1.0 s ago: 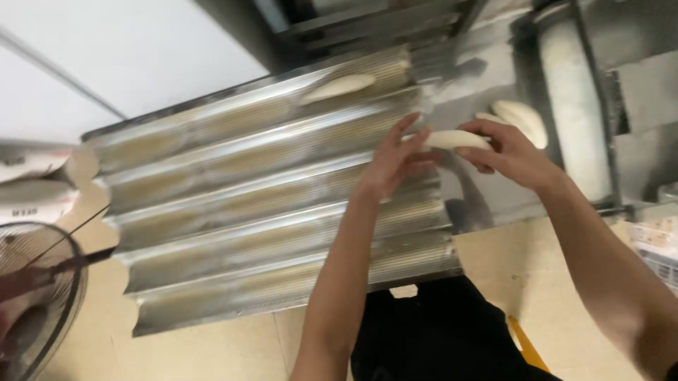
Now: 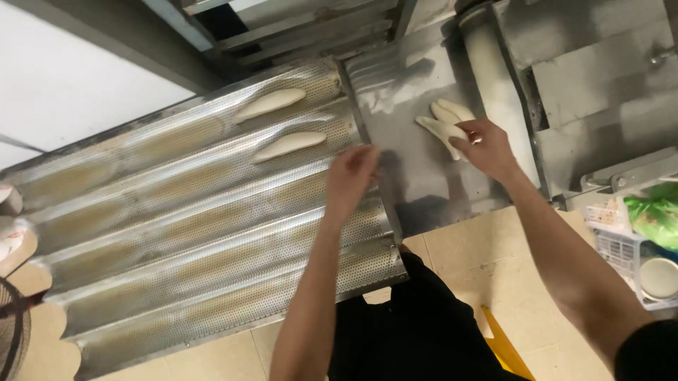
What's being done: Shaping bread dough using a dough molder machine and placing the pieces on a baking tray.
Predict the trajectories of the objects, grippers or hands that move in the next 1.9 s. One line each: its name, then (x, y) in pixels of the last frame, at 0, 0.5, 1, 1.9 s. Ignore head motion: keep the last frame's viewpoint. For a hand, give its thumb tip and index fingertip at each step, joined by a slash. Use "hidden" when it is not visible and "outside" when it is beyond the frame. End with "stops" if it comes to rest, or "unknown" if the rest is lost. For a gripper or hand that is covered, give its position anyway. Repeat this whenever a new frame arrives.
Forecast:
shaped dough piece: (451, 132) (316, 185) (311, 185) (304, 186)
shaped dough piece: (459, 111) (459, 111) (466, 113) (323, 227)
left hand: (372, 152)/(368, 145) (298, 183)/(304, 180) (296, 180)/(283, 180) (305, 227)/(305, 222)
right hand: (454, 143)/(456, 126) (332, 196)/(323, 174) (464, 115)/(479, 112) (344, 238)/(332, 220)

